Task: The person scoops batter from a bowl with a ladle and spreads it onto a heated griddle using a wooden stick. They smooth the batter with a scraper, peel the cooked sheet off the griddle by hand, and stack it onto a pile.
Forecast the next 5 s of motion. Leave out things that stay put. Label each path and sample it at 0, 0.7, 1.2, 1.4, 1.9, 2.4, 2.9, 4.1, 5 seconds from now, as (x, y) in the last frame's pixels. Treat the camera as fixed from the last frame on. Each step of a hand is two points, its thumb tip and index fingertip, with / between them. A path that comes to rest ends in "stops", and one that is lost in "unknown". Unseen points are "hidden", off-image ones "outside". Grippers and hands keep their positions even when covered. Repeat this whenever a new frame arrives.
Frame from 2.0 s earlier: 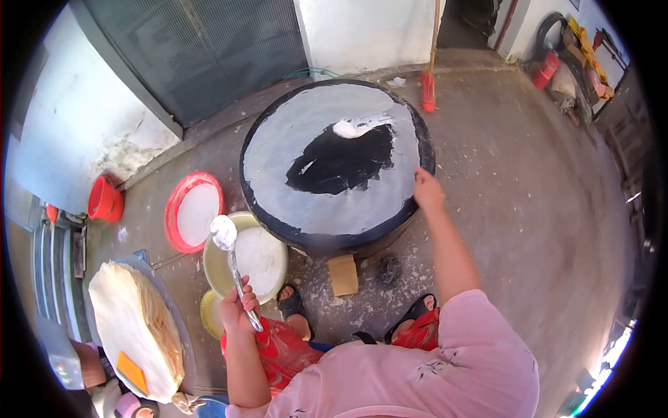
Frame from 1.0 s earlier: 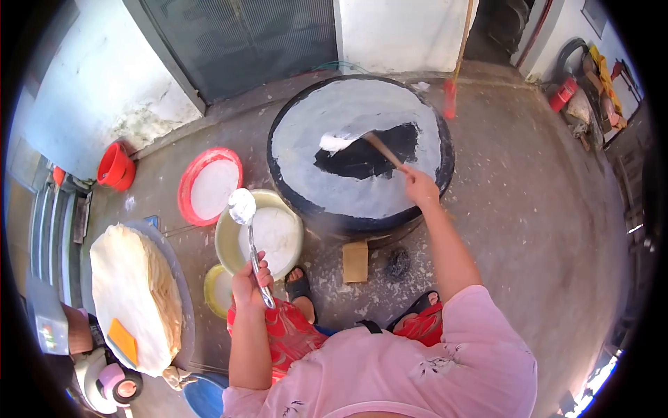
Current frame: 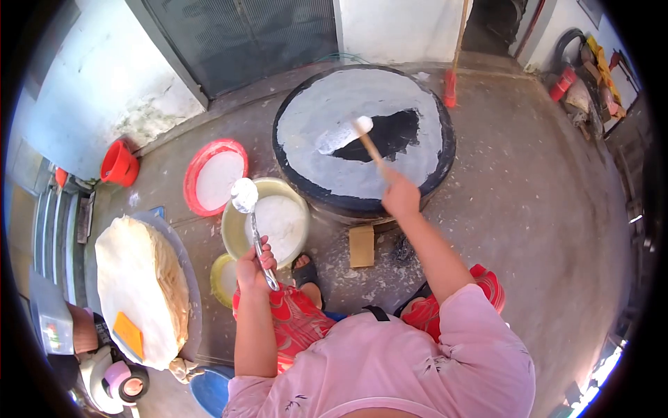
wooden spreading stick: (374, 153) (412, 136) (433, 148) (444, 150) (417, 157) (377, 168) (362, 191) (447, 169) (403, 195)
right hand: (394, 184)/(393, 168) (429, 175)/(428, 160) (441, 184)/(444, 174) (450, 168)/(449, 160) (430, 175)/(427, 169) (400, 188)/(395, 181) (388, 220)/(381, 205) (452, 194)/(452, 183) (421, 212)/(419, 203)

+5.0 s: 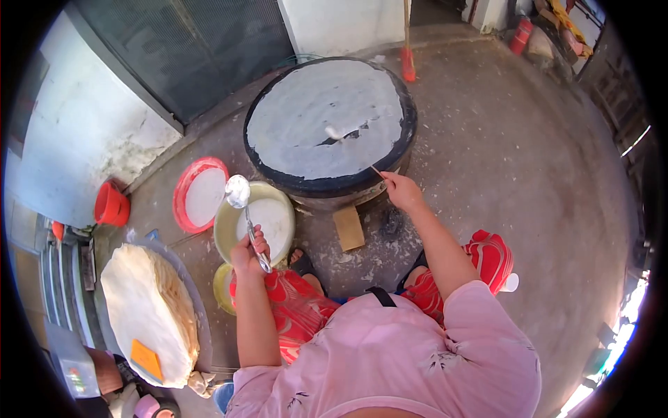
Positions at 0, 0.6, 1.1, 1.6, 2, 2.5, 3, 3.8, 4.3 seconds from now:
metal ladle: (246, 214) (245, 216) (245, 216) (248, 214) (260, 204) (307, 189) (307, 190) (244, 245) (256, 245)
wooden spreading stick: (371, 165) (374, 159) (352, 181) (407, 151) (403, 168) (356, 184) (347, 181) (348, 198) (366, 159)
left hand: (247, 230)/(256, 224) (246, 233)/(255, 227) (246, 232)/(255, 226) (248, 231)/(257, 225) (259, 226)/(270, 222) (308, 212)/(315, 216) (306, 204)/(316, 206) (238, 251)/(244, 248) (210, 227)/(212, 223)
right hand: (391, 176)/(388, 169) (398, 189)/(392, 171) (383, 215)/(375, 195) (420, 175)/(419, 167) (416, 190)/(414, 182) (387, 213)/(383, 203) (378, 216)/(373, 202) (365, 223)/(358, 200) (382, 198)/(381, 175)

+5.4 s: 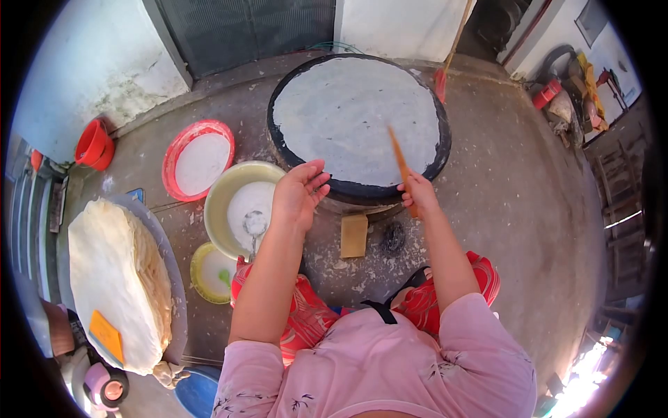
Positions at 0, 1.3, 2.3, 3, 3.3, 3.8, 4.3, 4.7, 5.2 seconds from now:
wooden spreading stick: (402, 167) (362, 125) (337, 107) (368, 127) (356, 111) (348, 96) (280, 190) (268, 209) (272, 211)
right hand: (409, 175)/(404, 165) (372, 158)/(374, 145) (340, 127)/(343, 129) (380, 139)/(374, 131) (363, 118)/(356, 116) (356, 113)/(358, 114) (305, 210)/(296, 207) (293, 244)/(288, 228) (356, 281)/(353, 275)

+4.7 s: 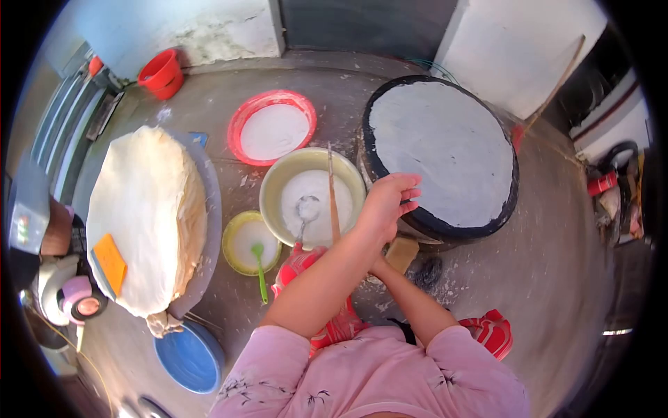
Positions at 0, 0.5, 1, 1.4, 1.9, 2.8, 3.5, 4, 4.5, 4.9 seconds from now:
orange scraper: (109, 265) (109, 265) (109, 259) (102, 231) (427, 310) (529, 179) (499, 106) (429, 68) (410, 188) (451, 203)
left hand: (410, 179)/(417, 173) (169, 194)/(158, 186) (124, 264)/(121, 272) (90, 245)/(91, 247) (321, 286)/(344, 275) (359, 262)/(348, 238) (378, 218)/(365, 203) (365, 223)/(350, 208) (354, 249)/(340, 230) (335, 276)/(328, 253)
right hand: (350, 248)/(349, 231) (387, 301)/(385, 294) (381, 295)/(380, 289) (381, 291)/(380, 283) (410, 275)/(427, 255) (532, 178)/(545, 176) (507, 112)/(510, 101) (443, 69)/(437, 55) (385, 206)/(384, 207) (463, 216)/(465, 208)

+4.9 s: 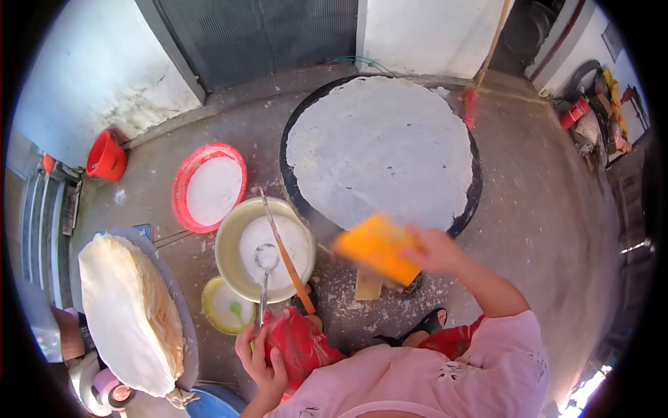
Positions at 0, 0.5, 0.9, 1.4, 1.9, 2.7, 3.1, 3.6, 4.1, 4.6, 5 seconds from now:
orange scraper: (378, 249) (470, 221) (377, 306) (351, 232) (411, 254) (391, 305) (395, 298) stops
thin round pancake sheet: (378, 157) (378, 157) (378, 157) (378, 157) (378, 157) (384, 157) (390, 148) (413, 136) (388, 156) (394, 133) (396, 142)
left hand: (277, 349)/(265, 330) (272, 353)/(263, 338) (275, 353)/(268, 338) (282, 352)/(274, 336) (292, 348)/(285, 332) (344, 235)/(355, 216) (362, 185)/(360, 186) (393, 141)/(399, 136) (357, 222)/(363, 212) (394, 184)/(395, 184) (397, 210)/(406, 201)
right hand: (404, 249)/(407, 235) (473, 223)/(484, 215) (391, 316)/(397, 298) (375, 243)/(372, 235) (421, 256)/(426, 249) (405, 313)/(408, 299) (410, 307)/(415, 296) (409, 306)/(413, 296) stops

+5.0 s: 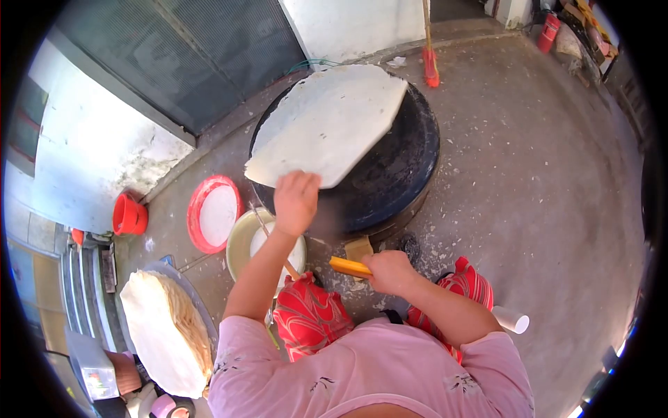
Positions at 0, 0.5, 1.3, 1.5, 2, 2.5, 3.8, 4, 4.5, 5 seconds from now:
orange scraper: (351, 268) (350, 268) (374, 220) (368, 249) (358, 253) (220, 204) (258, 242) (233, 245) (161, 317) (167, 328)
thin round pancake sheet: (328, 127) (333, 149) (326, 155) (326, 154) (255, 165) (162, 227) (169, 331) (165, 337) stops
left hand: (316, 186)/(318, 176) (293, 204)/(259, 206) (285, 212)/(258, 212) (269, 206)/(268, 209) (154, 142)/(157, 140) (74, 250)/(77, 249) (187, 394)/(184, 388) (185, 381)/(178, 374) (169, 341)/(171, 340) (175, 352)/(180, 346)
right hand: (371, 274)/(372, 266) (368, 277)/(370, 266) (394, 231)/(384, 208) (386, 232)/(376, 220) (357, 204)/(357, 178) (181, 165)/(183, 153) (229, 224)/(233, 216) (217, 237)/(223, 242) (176, 319)/(181, 309) (291, 262)/(295, 258)

